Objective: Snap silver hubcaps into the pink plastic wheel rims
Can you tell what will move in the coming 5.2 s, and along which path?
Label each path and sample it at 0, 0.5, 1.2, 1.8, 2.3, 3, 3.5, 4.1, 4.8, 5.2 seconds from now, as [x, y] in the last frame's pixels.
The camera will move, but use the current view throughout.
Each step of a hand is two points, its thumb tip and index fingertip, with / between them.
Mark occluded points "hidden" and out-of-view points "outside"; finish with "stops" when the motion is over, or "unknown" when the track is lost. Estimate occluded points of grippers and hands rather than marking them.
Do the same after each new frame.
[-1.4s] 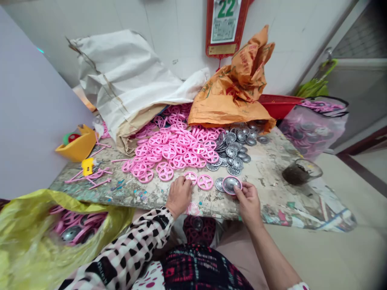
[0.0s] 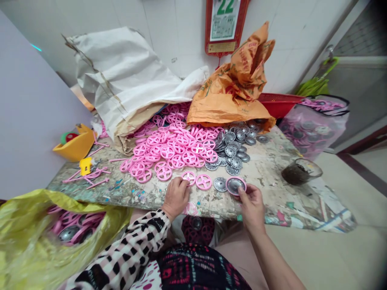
pink plastic wheel rim: [204, 182] [204, 182] [200, 198] [199, 193] [203, 200] hidden hidden hidden hidden hidden
silver hubcap: [221, 184] [221, 184] [221, 184] [208, 190] [203, 201] hidden hidden hidden hidden hidden
pink plastic wheel rim: [189, 177] [189, 177] [189, 177] [189, 177] [189, 177] [189, 177] [189, 177] [189, 177] [196, 185] [198, 195]
silver hubcap: [212, 165] [212, 165] [212, 165] [212, 165] [212, 165] [212, 165] [210, 185] [212, 185] [205, 183] [198, 197]
left hand: [187, 188]/[189, 185] [188, 188]/[190, 185] [197, 199]/[200, 198] [198, 188]/[199, 189] [202, 196]/[202, 196] [187, 189]/[189, 185] [188, 189]/[189, 189] [187, 189]/[188, 191] [191, 184]/[189, 186] [197, 191]/[194, 192]
right hand: [241, 187]/[244, 186] [209, 210]/[204, 203] [208, 193]/[205, 195] [212, 186]/[215, 185] [203, 197]/[204, 194] [216, 176]/[213, 173] [212, 184]/[215, 185] [219, 175]/[214, 171] [209, 181]/[208, 176] [200, 193]/[200, 188]

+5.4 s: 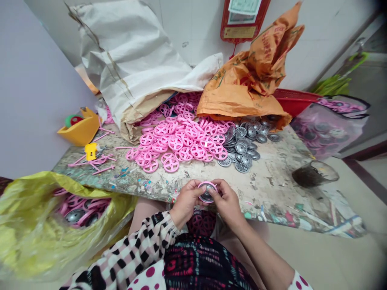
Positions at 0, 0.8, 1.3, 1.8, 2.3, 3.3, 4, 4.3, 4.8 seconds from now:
pink plastic wheel rim: hidden hidden [215, 168] [206, 187] [203, 175] [203, 188] [202, 223] hidden hidden
silver hubcap: hidden hidden hidden [216, 170] [213, 170] [202, 189] hidden hidden hidden
silver hubcap: hidden hidden hidden [228, 169] [228, 169] [228, 169] [228, 169] [226, 171] [227, 181]
left hand: [209, 187]/[203, 189] [200, 187]/[201, 183] [199, 188]/[202, 185] [202, 183]/[199, 178] [197, 182]/[203, 177] [201, 195]/[198, 186] [201, 192]/[201, 185] [200, 192]/[202, 187] [195, 156]/[197, 156]
right hand: [211, 189]/[211, 185] [227, 168]/[224, 162] [215, 169]/[218, 162] [204, 195]/[205, 181] [214, 175]/[213, 166] [204, 189]/[201, 184] [212, 197]/[210, 188] [226, 176]/[225, 169] [233, 178]/[229, 174]

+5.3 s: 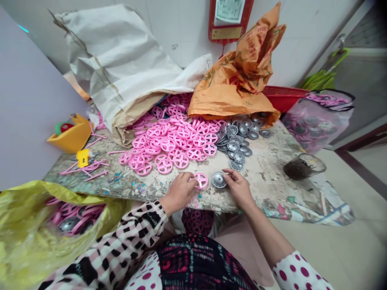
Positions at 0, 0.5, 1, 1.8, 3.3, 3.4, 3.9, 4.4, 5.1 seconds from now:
silver hubcap: [219, 180] [195, 179] [197, 189] hidden hidden hidden hidden hidden hidden
pink plastic wheel rim: [201, 180] [196, 182] [199, 187] [195, 219] hidden hidden hidden hidden hidden
pink plastic wheel rim: [181, 161] [181, 161] [181, 161] [181, 161] [201, 186] [202, 189] [193, 226] hidden hidden
silver hubcap: [236, 165] [236, 165] [236, 165] [236, 165] [200, 187] [201, 191] hidden hidden hidden
pink plastic wheel rim: [164, 165] [164, 165] [164, 165] [164, 165] [164, 165] [164, 165] [164, 166] [165, 170] [202, 183]
silver hubcap: hidden hidden hidden hidden [233, 167] [233, 167] [233, 167] [232, 167] [218, 182]
left hand: [195, 188]/[198, 186] [198, 189]/[193, 177] [197, 196]/[198, 186] [193, 194]/[194, 183] [201, 184]/[198, 183] [201, 186]/[198, 185] [168, 172]/[170, 169] [167, 176]/[169, 176] [198, 183]/[194, 183]
right hand: [222, 175]/[222, 171] [199, 177]/[197, 172] [198, 190]/[199, 185] [201, 206]/[200, 197] [203, 187]/[203, 177] [203, 187]/[202, 181] [216, 188]/[214, 180] [232, 171]/[233, 165] [227, 175]/[224, 175]

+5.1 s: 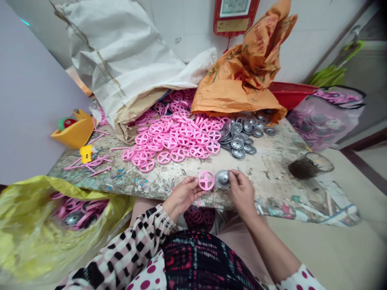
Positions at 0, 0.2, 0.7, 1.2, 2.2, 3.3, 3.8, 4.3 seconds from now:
pink plastic wheel rim: [206, 180] [207, 184] [206, 190] [203, 207] hidden hidden hidden hidden
silver hubcap: [223, 180] [208, 185] [206, 192] [204, 207] hidden hidden hidden hidden
pink plastic wheel rim: hidden hidden hidden hidden [191, 161] [201, 179] [202, 185] [204, 183]
silver hubcap: hidden hidden hidden hidden hidden [236, 158] [236, 167] hidden
left hand: [202, 181]/[198, 181] [206, 182]/[203, 180] [208, 187]/[202, 186] [201, 183]/[199, 178] [194, 164]/[198, 159] [205, 184]/[201, 171] [202, 182]/[202, 180] [199, 178]/[202, 178]
right hand: [232, 174]/[228, 173] [213, 180]/[209, 178] [210, 186]/[208, 183] [206, 202]/[201, 201] [277, 184]/[278, 182] [236, 163]/[241, 154] [241, 166]/[241, 163] unknown

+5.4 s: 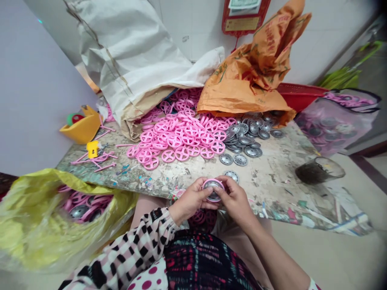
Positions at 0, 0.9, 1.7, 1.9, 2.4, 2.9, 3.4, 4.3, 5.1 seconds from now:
silver hubcap: [230, 177] [229, 176] [216, 182] [212, 189] [211, 192] [209, 194] hidden hidden hidden
pink plastic wheel rim: [182, 153] [181, 154] [212, 182] [213, 188] [211, 192] [209, 193] hidden hidden hidden
pink plastic wheel rim: [168, 155] [168, 155] [168, 155] [168, 155] [168, 155] [168, 155] [165, 155] [182, 164] [210, 186]
silver hubcap: [226, 159] [226, 159] [226, 159] [226, 159] [226, 159] [226, 159] [226, 159] [225, 175] [209, 188]
left hand: [216, 188]/[213, 185] [179, 162]/[181, 156] [210, 181]/[207, 179] [212, 185]/[209, 181] [212, 189]/[206, 187] [212, 197]/[207, 188] [169, 163]/[167, 158] [181, 168]/[179, 169] [210, 184]/[204, 183]
right hand: [215, 185]/[214, 181] [227, 182]/[227, 175] [227, 179]/[221, 173] [218, 185]/[216, 176] [215, 187]/[213, 184] [214, 190]/[212, 187] [222, 182]/[218, 179] [225, 177]/[224, 169] [211, 184]/[210, 181]

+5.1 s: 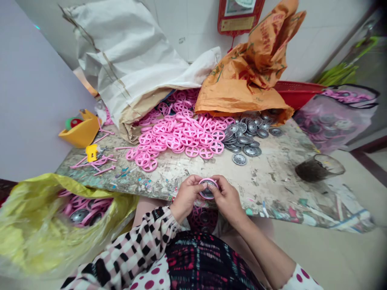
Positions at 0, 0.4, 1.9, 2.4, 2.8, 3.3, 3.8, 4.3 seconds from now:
pink plastic wheel rim: [208, 188] [205, 211] hidden hidden hidden hidden hidden hidden
silver hubcap: [208, 189] [205, 211] hidden hidden hidden hidden hidden hidden
silver hubcap: [239, 160] [239, 160] [222, 170] [211, 185] [207, 210] hidden hidden hidden
pink plastic wheel rim: [206, 152] [206, 152] [211, 168] [211, 183] [207, 210] hidden hidden hidden
pink plastic wheel rim: [192, 151] [192, 151] [192, 151] [192, 151] [192, 151] [189, 151] [196, 163] [197, 164]
left hand: [209, 185]/[204, 184] [202, 183]/[199, 177] [208, 167]/[205, 168] [212, 179]/[206, 178] [201, 175]/[199, 171] [189, 160]/[190, 157] [195, 172]/[196, 172] [197, 174]/[197, 173]
right hand: [210, 185]/[209, 182] [207, 204]/[203, 200] [228, 169]/[227, 165] [214, 181]/[214, 177] [210, 204]/[205, 200] [218, 176]/[214, 174] [224, 139]/[227, 133] [222, 151]/[224, 149]

